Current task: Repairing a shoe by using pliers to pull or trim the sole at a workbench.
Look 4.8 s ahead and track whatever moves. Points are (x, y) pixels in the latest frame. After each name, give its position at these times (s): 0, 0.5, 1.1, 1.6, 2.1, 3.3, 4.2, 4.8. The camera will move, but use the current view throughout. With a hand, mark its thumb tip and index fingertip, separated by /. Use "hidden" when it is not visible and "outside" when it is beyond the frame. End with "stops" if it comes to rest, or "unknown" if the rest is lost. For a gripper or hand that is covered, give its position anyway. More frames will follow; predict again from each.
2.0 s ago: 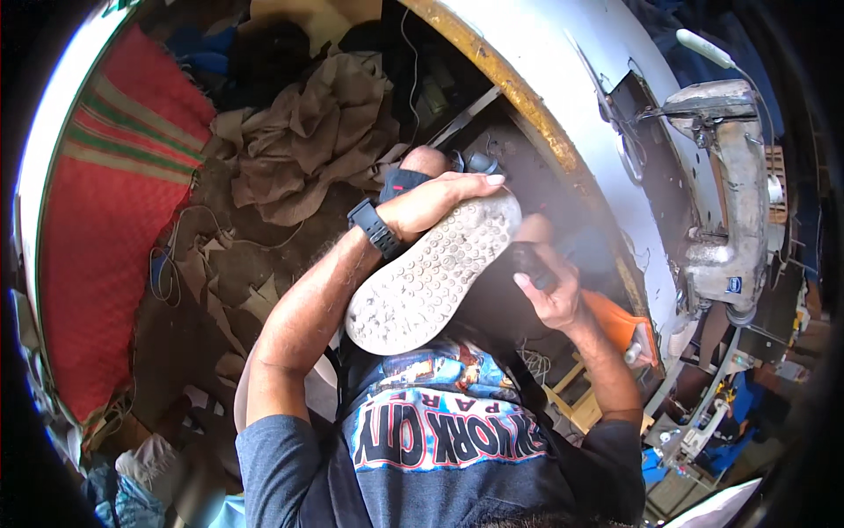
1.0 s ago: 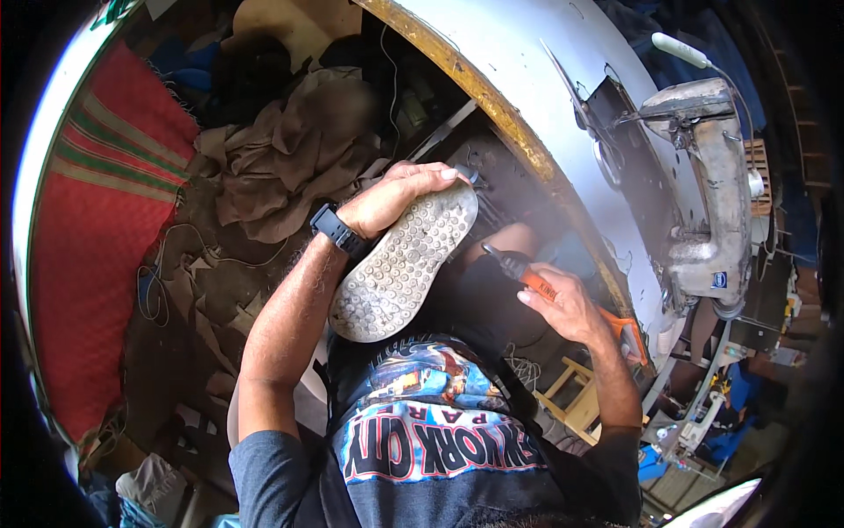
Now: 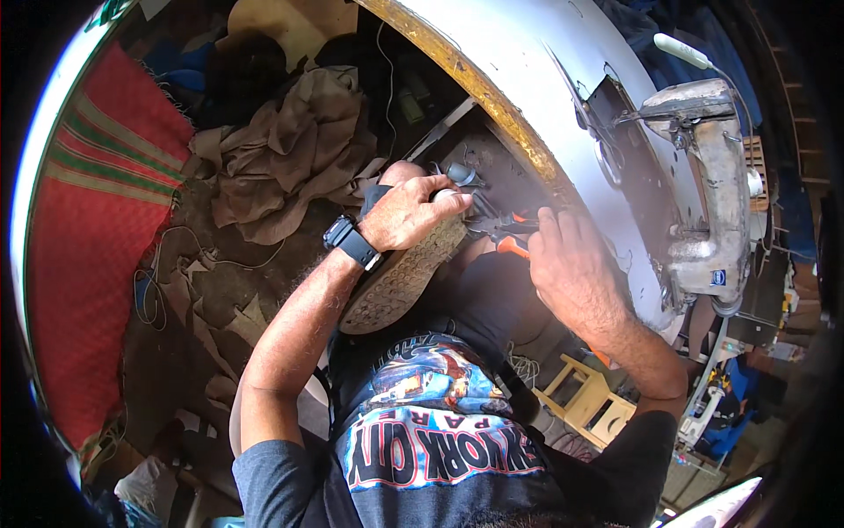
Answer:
dark perforated shoe with white sole: (404, 271) (404, 270) (400, 274) (407, 280) (422, 258) (424, 257) (408, 244) (402, 254)
orange-handled cutting pliers: (509, 234) (511, 238) (502, 239) (509, 266) (495, 280) (479, 282) (493, 286) (461, 288)
left hand: (463, 200)/(450, 203) (469, 207)/(460, 203) (468, 216)/(454, 207) (470, 218)/(473, 223) (463, 193)/(475, 199) (468, 209)/(479, 212) (425, 146)/(452, 160) (438, 161)/(438, 168)
right hand: (549, 257)/(551, 237) (548, 261)/(551, 237) (530, 259)/(534, 247) (512, 278)/(519, 268) (513, 316)/(494, 305) (470, 311)/(466, 312) (500, 312)/(480, 309) (461, 318)/(469, 313)

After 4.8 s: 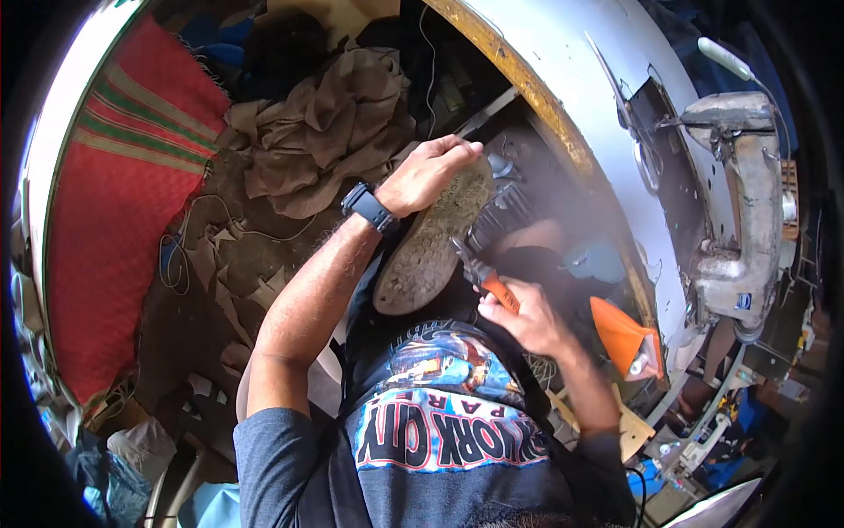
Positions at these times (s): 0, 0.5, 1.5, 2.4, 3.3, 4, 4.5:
dark perforated shoe with white sole: (433, 238) (438, 238) (452, 152) (463, 163) (466, 176) (462, 169) (455, 161)
orange-handled cutting pliers: (488, 279) (487, 274) (514, 197) (534, 226) (538, 229) (529, 232) (543, 253)
left hand: (476, 147)/(475, 155) (492, 173)/(464, 154) (425, 104)/(478, 120) (461, 132)/(485, 140) (493, 174)/(490, 149) (441, 123)/(484, 127) (426, 120)/(486, 127)
right hand: (485, 309)/(494, 304) (486, 306)/(500, 303) (468, 216)/(466, 202) (533, 259)/(540, 253) (540, 257)/(556, 262) (512, 245)/(519, 239) (534, 280)/(531, 280)

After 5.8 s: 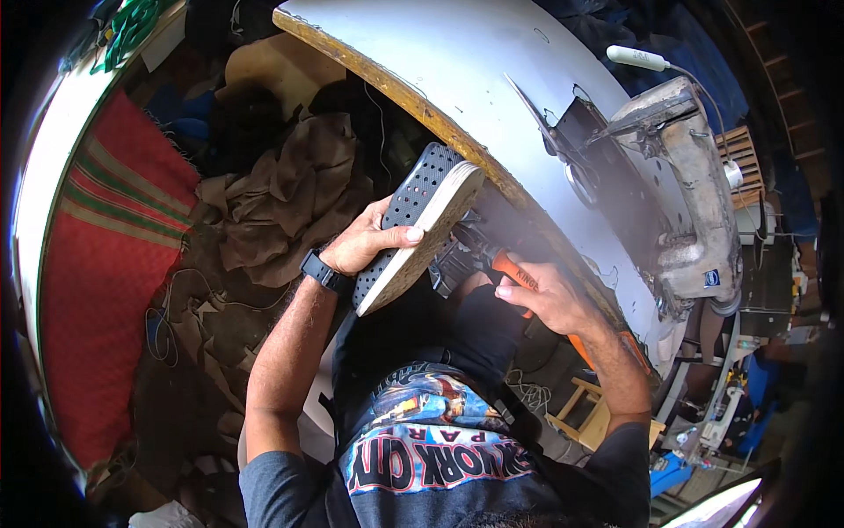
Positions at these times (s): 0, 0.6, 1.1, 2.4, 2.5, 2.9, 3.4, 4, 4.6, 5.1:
dark perforated shoe with white sole: (417, 227) (420, 233) (409, 234) (407, 235) (407, 237) (400, 243) (415, 245) (416, 252) (427, 249) (422, 246)
orange-handled cutting pliers: (501, 263) (490, 267) (497, 275) (477, 294) (477, 296) (474, 304) (476, 294) (514, 275) (471, 328) (470, 329)
left hand: (422, 235)/(426, 203) (417, 222)/(431, 217) (377, 195)/(434, 196) (379, 233)/(417, 207) (379, 234)/(417, 206) (370, 250)/(411, 212) (388, 237)/(423, 211) (388, 207)/(448, 215) (398, 241)/(441, 214) unknown
right hand: (502, 291)/(515, 295) (484, 287)/(487, 283) (475, 290)/(475, 282) (507, 327)/(477, 337) (506, 327)/(477, 339) (508, 325)/(479, 346) (462, 318)/(459, 305) (496, 284)/(493, 278) (495, 354)/(474, 376) (499, 344)/(474, 370)

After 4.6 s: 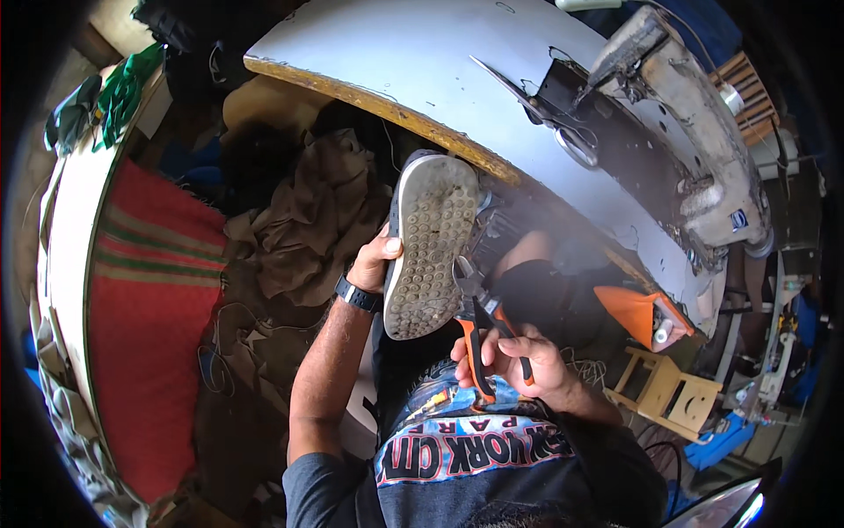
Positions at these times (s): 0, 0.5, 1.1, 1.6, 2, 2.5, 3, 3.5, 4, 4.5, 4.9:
dark perforated shoe with white sole: (430, 246) (424, 244) (418, 241) (431, 247) (432, 244) (438, 254) (446, 254) (436, 260) (423, 256) (432, 259) (437, 260)
orange-handled cutting pliers: (481, 315) (481, 317) (479, 315) (483, 319) (481, 301) (514, 283) (517, 283) (512, 293) (509, 273) (518, 274) (520, 273)
right hand: (508, 339)/(492, 363) (512, 328)/(491, 358) (509, 324)/(489, 354) (503, 312)/(500, 351) (474, 319)/(466, 323) (524, 303)/(535, 284) (537, 309)/(544, 294) (510, 309)/(515, 296) (491, 289)/(491, 267) (506, 289)/(505, 265) (507, 285)/(509, 270)

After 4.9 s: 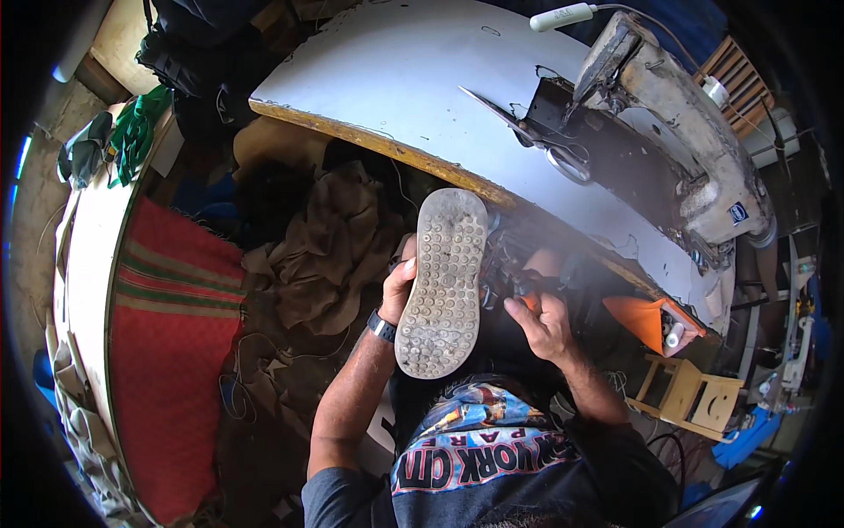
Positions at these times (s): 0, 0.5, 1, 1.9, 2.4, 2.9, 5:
orange-handled cutting pliers: (522, 290) (527, 253) (531, 243) (530, 285) (522, 293) (525, 292) (516, 292)
left hand: (408, 259)/(455, 245) (431, 265)/(463, 252) (413, 261)/(459, 244) (410, 248)/(459, 239) (426, 270)/(461, 249) (427, 276)/(454, 239) (404, 236)/(439, 225)
right hand: (510, 303)/(512, 288) (552, 264)/(550, 253) (562, 250)/(558, 238) (547, 288)/(533, 303) (545, 311)/(533, 326) (546, 309)/(526, 321) (514, 315)/(513, 297)

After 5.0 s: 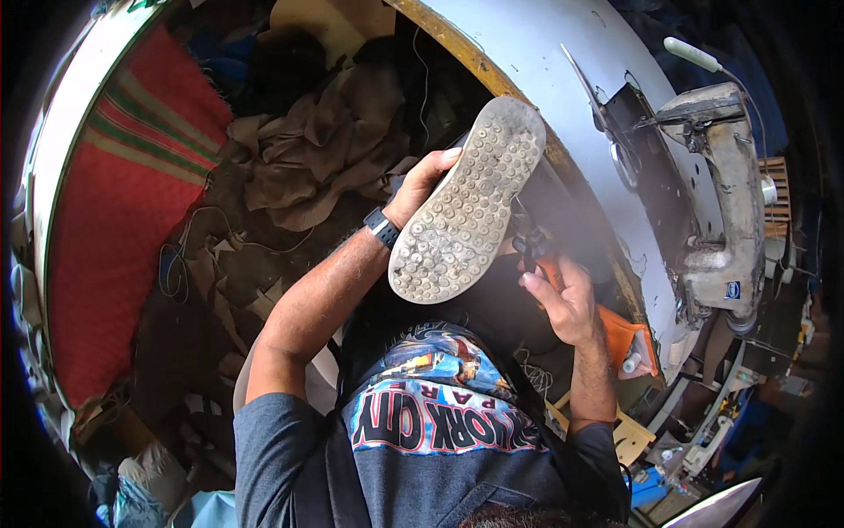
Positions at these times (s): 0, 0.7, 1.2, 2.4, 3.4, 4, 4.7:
dark perforated shoe with white sole: (468, 202) (459, 195) (458, 174) (460, 142) (447, 130) (466, 146) (474, 159)
orange-handled cutting pliers: (535, 256) (531, 274) (521, 217) (529, 175) (485, 254) (489, 261) (485, 269)
left hand: (448, 150)/(486, 156) (439, 147)/(479, 147) (430, 124)/(469, 130) (423, 121)/(474, 133) (410, 125)/(451, 120) (441, 140)/(470, 147) (453, 150)/(476, 157)
right hand: (528, 277)/(528, 260) (521, 292)/(521, 278) (490, 238)/(505, 244) (493, 194)/(509, 192) (499, 279)/(480, 287) (504, 278)/(488, 288) (483, 289)/(478, 299)

